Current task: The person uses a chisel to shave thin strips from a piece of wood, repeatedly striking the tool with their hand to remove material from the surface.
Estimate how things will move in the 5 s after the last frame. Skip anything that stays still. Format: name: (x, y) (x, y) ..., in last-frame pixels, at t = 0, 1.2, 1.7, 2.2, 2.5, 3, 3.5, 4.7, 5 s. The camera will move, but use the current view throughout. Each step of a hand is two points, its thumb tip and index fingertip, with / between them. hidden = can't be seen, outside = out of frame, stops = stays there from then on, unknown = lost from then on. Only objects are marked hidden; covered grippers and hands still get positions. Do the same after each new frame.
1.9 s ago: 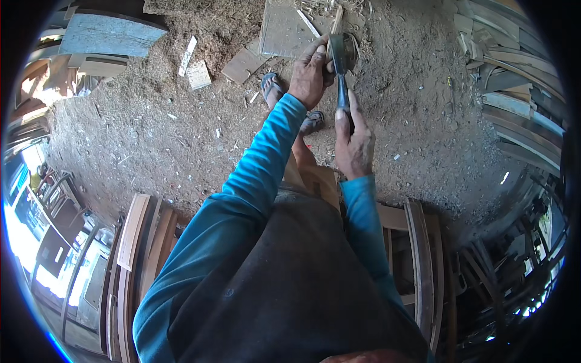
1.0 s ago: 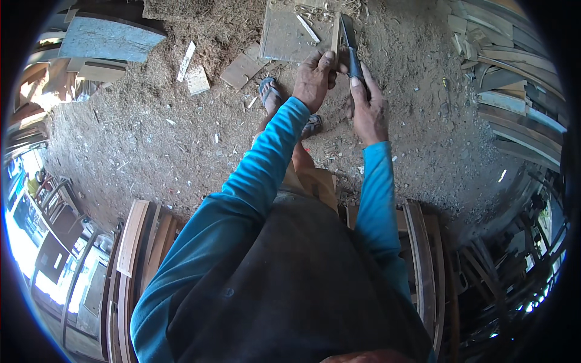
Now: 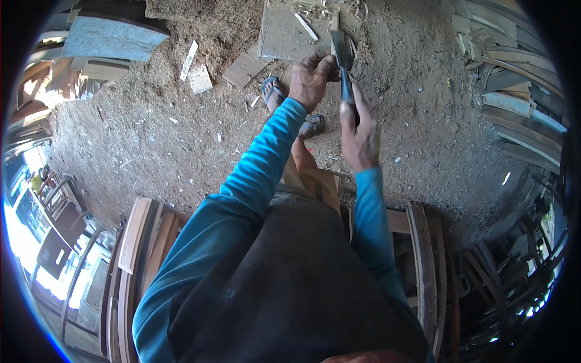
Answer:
wide chisel with dark handle: (344, 74) (346, 92) (349, 81) (361, 59) (350, 90) (355, 78) (350, 91) (348, 70) (350, 59)
thin wooden stick: (335, 28) (338, 35) (337, 31) (344, 40) (338, 34) (337, 36) (337, 35) (332, 35) (333, 37)
left hand: (331, 58)/(336, 57) (334, 61)/(336, 50) (334, 58)/(336, 51) (343, 63)/(338, 54) (339, 64)/(332, 52) (341, 63)/(334, 55) (336, 63)/(333, 53) (331, 55)/(332, 51) (330, 53)/(332, 50)
right hand: (347, 102)/(355, 82) (347, 125)/(354, 105) (351, 110)/(358, 89) (361, 86)/(371, 68) (352, 120)/(362, 98) (357, 105)/(365, 85) (354, 123)/(361, 100) (350, 94)/(356, 78) (349, 88)/(355, 73)

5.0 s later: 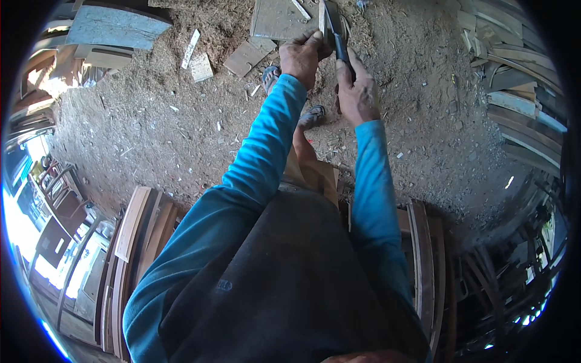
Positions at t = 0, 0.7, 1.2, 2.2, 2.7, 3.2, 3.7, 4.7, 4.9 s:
wide chisel with dark handle: (338, 37) (329, 27) (350, 37) (386, 50) (334, 74) (334, 69) (339, 49) (335, 70) (334, 63)
thin wooden stick: (321, 18) (320, 20) (315, 41) (320, 32) (327, 15) (329, 15) (331, 16) (327, 16) (325, 11)
left hand: (319, 34)/(322, 31) (319, 36)/(323, 35) (321, 68)/(328, 68) (312, 49)/(321, 56) (324, 34)/(325, 24) (326, 39)/(328, 28) stops
right hand: (337, 65)/(345, 53) (334, 52)/(343, 40) (328, 69)/(338, 73) (375, 85)/(386, 76) (334, 117)/(348, 93) (333, 104)/(344, 83) (338, 79)/(348, 62) (335, 101)/(348, 79) (333, 97)/(346, 77)

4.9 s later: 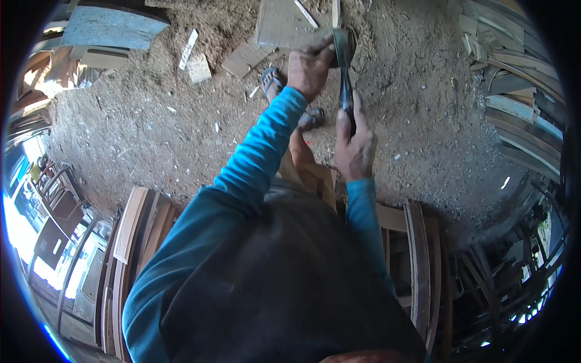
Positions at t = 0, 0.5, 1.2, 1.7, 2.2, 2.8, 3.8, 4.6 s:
wide chisel with dark handle: (345, 76) (349, 45) (343, 82) (342, 68) (338, 74) (351, 42) (340, 82) (340, 52)
right hand: (343, 112)/(356, 91) (348, 73)/(359, 56) (341, 117)/(353, 96) (340, 99)/(351, 81) (338, 95)/(351, 75) (351, 75)/(361, 61) (340, 116)/(349, 96) (341, 82)/(352, 65)

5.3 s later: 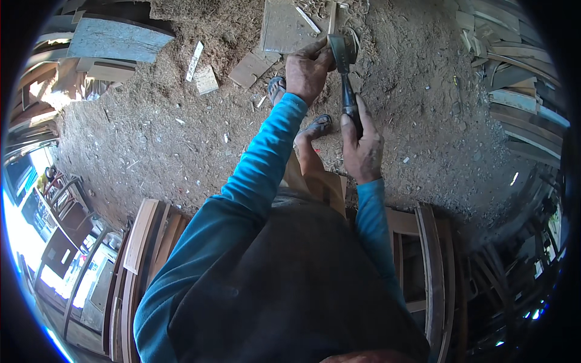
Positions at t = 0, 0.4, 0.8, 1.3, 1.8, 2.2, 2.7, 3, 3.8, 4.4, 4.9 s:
wide chisel with dark handle: (346, 81) (341, 75) (342, 42) (339, 74) (347, 45) (345, 77) (346, 47) (337, 85) (343, 65) (337, 81) (337, 77)
right hand: (348, 116)/(359, 95) (338, 107)/(351, 86) (341, 72)/(356, 57) (338, 110)/(350, 89) (347, 74)/(356, 60) (344, 110)/(355, 90) (341, 78)/(353, 64) (336, 117)/(346, 99) (338, 93)/(348, 79) (333, 111)/(345, 94) (332, 106)/(342, 89)

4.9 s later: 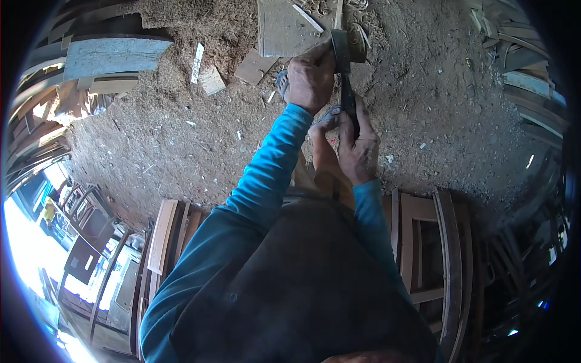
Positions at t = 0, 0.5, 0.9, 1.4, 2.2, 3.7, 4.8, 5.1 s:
wide chisel with dark handle: (346, 80) (347, 68) (364, 50) (344, 88) (356, 44) (360, 58) (344, 97) (343, 82)
right hand: (342, 113)/(352, 91) (347, 100)/(358, 80) (363, 86)/(366, 69) (344, 124)/(357, 100) (357, 79)/(356, 70) (354, 91)/(365, 72) (339, 128)/(353, 107) (337, 120)/(346, 99)

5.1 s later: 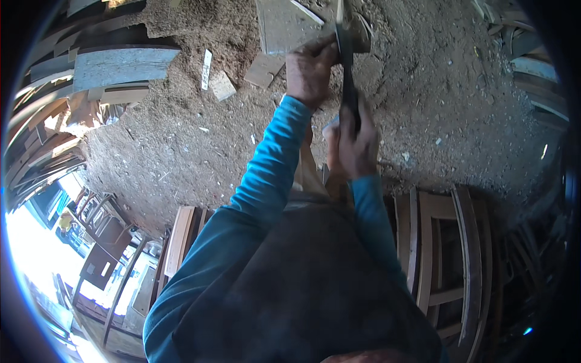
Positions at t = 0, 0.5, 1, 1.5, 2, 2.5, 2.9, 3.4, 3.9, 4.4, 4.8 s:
wide chisel with dark handle: (348, 73) (344, 85) (351, 80) (347, 77) (364, 58) (344, 76) (348, 87) (352, 84) (357, 93) (355, 84) (351, 55)
thin wooden stick: (340, 16) (338, 17) (340, 15) (339, 13) (339, 17) (326, 16) (332, 17) (331, 19) (337, 22) stops
left hand: (334, 46)/(337, 38) (333, 49)/(335, 41) (332, 49)/(335, 41) (331, 50)/(334, 42) (333, 49)/(336, 40) (327, 50)/(330, 39) (324, 48)/(329, 38) (330, 46)/(332, 38) (339, 52)/(334, 38) (341, 55)/(335, 39) (344, 55)/(336, 41)
right hand: (345, 113)/(353, 91) (347, 112)/(354, 91) (351, 111)/(359, 91) (346, 105)/(354, 86) (357, 98)/(365, 81) (348, 115)/(361, 90) (351, 127)/(360, 103) (360, 120)/(364, 99) (360, 124)/(367, 103) (357, 113)/(364, 95) (354, 98)/(362, 84)

